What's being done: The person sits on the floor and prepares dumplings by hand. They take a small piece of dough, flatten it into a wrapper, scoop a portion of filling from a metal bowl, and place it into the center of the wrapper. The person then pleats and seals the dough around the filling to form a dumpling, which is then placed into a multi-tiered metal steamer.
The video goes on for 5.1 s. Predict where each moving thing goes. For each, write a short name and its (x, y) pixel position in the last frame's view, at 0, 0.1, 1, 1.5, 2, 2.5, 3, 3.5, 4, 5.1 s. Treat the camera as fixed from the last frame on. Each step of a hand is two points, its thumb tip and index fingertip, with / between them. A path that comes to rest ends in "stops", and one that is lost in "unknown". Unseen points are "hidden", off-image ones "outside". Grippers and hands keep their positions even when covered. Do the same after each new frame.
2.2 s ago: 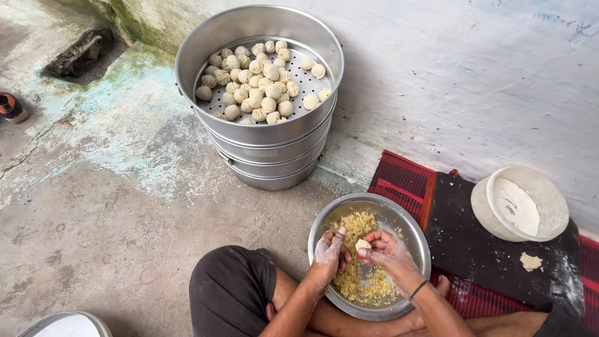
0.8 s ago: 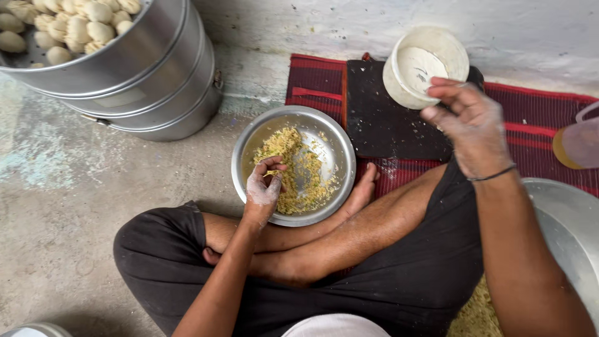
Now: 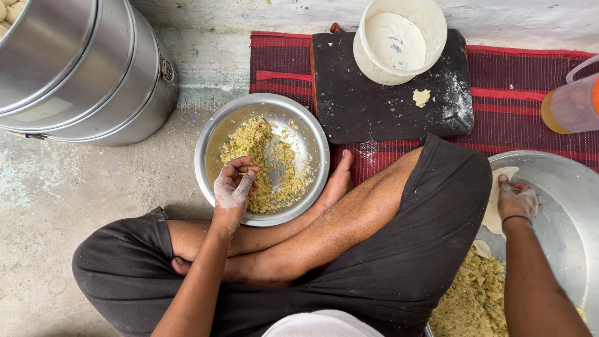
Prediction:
small stack of flat dough wrappers: (502, 187) (500, 189) (520, 179) (345, 116) (298, 124) stops
dough wrapper dumpling: hidden hidden hidden hidden (344, 90) (240, 175) (245, 174) (257, 173) stops
left hand: (251, 173)/(250, 159) (250, 173)/(249, 160) (244, 172)/(244, 159) (245, 171)/(244, 159) (238, 173)/(238, 160) (224, 166)/(239, 158) (242, 169)/(245, 162) (252, 178)/(256, 160) stops
right hand: (498, 177)/(516, 188) (497, 175)/(515, 189) (513, 179)/(533, 165) (413, 95)/(428, 61) (337, 120)/(348, 110) (276, 171)/(275, 161) (298, 192)/(297, 194) (258, 178)/(246, 160) (264, 170)/(257, 161) (276, 163)/(265, 160)

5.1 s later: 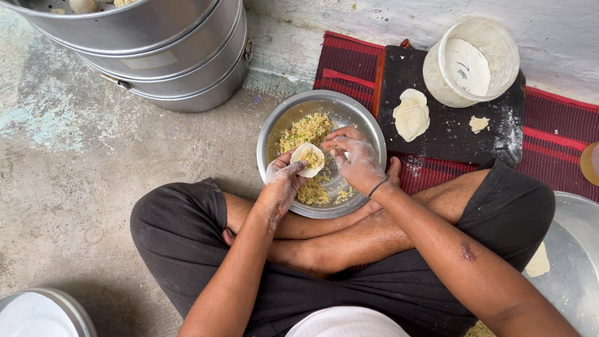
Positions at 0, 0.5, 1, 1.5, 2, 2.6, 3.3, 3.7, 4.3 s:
dough wrapper dumpling: (308, 159) (306, 158) (308, 159) (309, 166) (308, 167) (310, 171) (311, 167) (313, 167) (317, 170)
left hand: (304, 161)/(306, 148) (303, 159)/(306, 147) (304, 157)/(310, 148) (311, 160)/(316, 155) stops
right hand: (333, 154)/(323, 150) (330, 162)/(320, 160) (323, 161)/(319, 151) stops

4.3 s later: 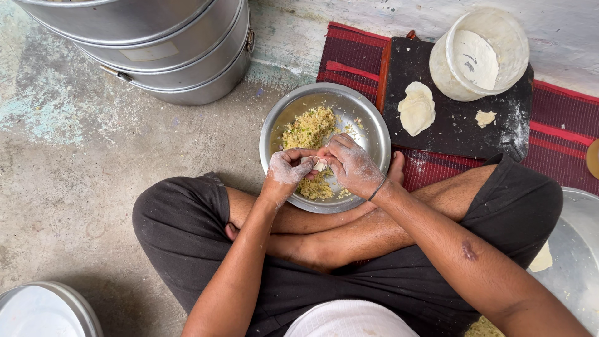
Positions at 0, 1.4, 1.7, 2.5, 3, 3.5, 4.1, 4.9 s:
dough wrapper dumpling: (319, 165) (322, 161) (317, 159) (315, 150) (310, 159) (316, 155) outside hidden
left hand: (315, 158)/(320, 153) (316, 162)/(318, 154) (313, 157)/(306, 148) (311, 153)/(314, 139) (302, 143)/(315, 152) (314, 153)/(325, 145) outside/(248, 1) (285, 142)/(289, 135)
right hand: (327, 159)/(323, 153) (322, 157)/(321, 153) (319, 166)/(315, 152) (325, 154)/(323, 146) (321, 163)/(321, 155) (327, 149)/(327, 151) (344, 113)/(340, 111) (450, 106)/(442, 102)

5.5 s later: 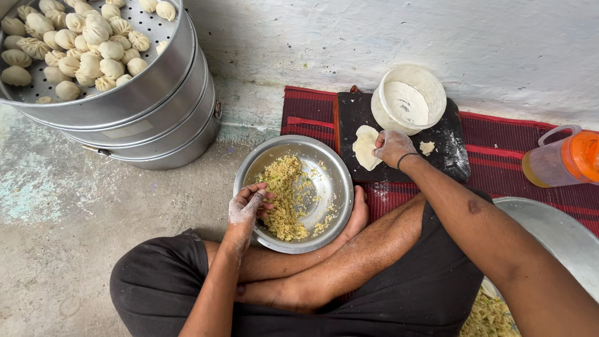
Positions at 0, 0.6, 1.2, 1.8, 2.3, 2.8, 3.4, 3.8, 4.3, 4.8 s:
dough wrapper dumpling: (369, 142) (259, 197) (260, 199) (271, 201) (270, 203) (269, 199) (269, 201) (277, 202) (274, 201) (273, 205)
left hand: (262, 192)/(266, 185) (259, 189)/(270, 185) (258, 193)/(262, 189) (265, 205)/(268, 189) (271, 206)/(273, 189) (266, 199)/(268, 189) (270, 205)/(268, 189) (272, 210)/(276, 190) (272, 205)/(275, 190) (274, 203)/(278, 194)
right hand: (373, 153)/(379, 149) (301, 188)/(297, 176) (295, 204)/(292, 189) (292, 192)/(290, 183) (279, 201)/(273, 194) (308, 189)/(312, 185) (296, 206)/(296, 200) (288, 193)/(283, 189) (299, 188)/(300, 189) (287, 210)/(286, 203)

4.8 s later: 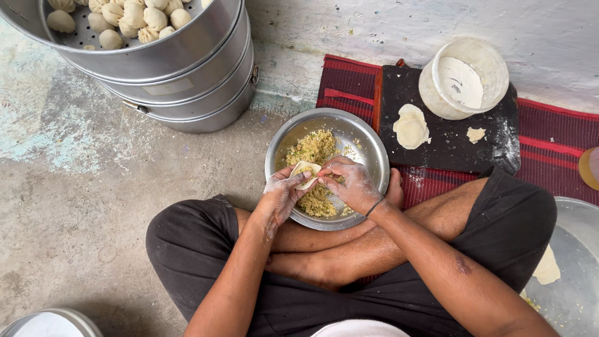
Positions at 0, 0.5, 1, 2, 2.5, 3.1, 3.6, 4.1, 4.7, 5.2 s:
dough wrapper dumpling: (305, 175) (301, 172) (311, 178) (311, 179) (313, 179) (316, 180) (316, 179) (313, 181) (316, 179) (317, 177)
left hand: (306, 173)/(310, 164) (306, 171)/(303, 162) (313, 173)/(317, 165) (309, 171)/(316, 168) (310, 174)/(315, 170) (311, 175)/(315, 171) (312, 174)/(315, 169) (312, 175)/(320, 172) stops

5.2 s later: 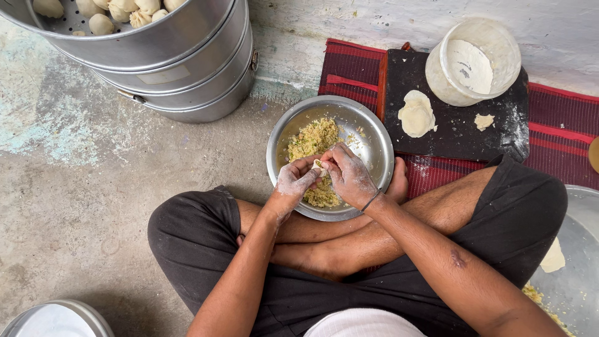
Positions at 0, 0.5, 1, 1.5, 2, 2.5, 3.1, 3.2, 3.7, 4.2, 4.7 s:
dough wrapper dumpling: (319, 168) (320, 168) (313, 169) (307, 174) (312, 167) (312, 168) (309, 167) (311, 168) (310, 168) (317, 175) (309, 160)
left hand: (319, 168)/(323, 158) (315, 163)/(324, 157) (306, 155)/(321, 163) (298, 149)/(311, 170) (305, 157)/(319, 156) (308, 155)/(322, 164) (305, 151)/(315, 163) (306, 152)/(314, 163) (309, 156)/(313, 168) (317, 167)/(323, 173) (302, 156)/(321, 153)
right hand: (324, 162)/(325, 160) (325, 160)/(328, 160) (320, 163)/(322, 161) (310, 175)/(312, 171) (317, 165)/(320, 164) (317, 164)/(323, 157) (316, 173)/(314, 160) (316, 172)/(313, 160) (319, 169)/(319, 162) (325, 172)/(326, 166) (335, 150)/(333, 148)

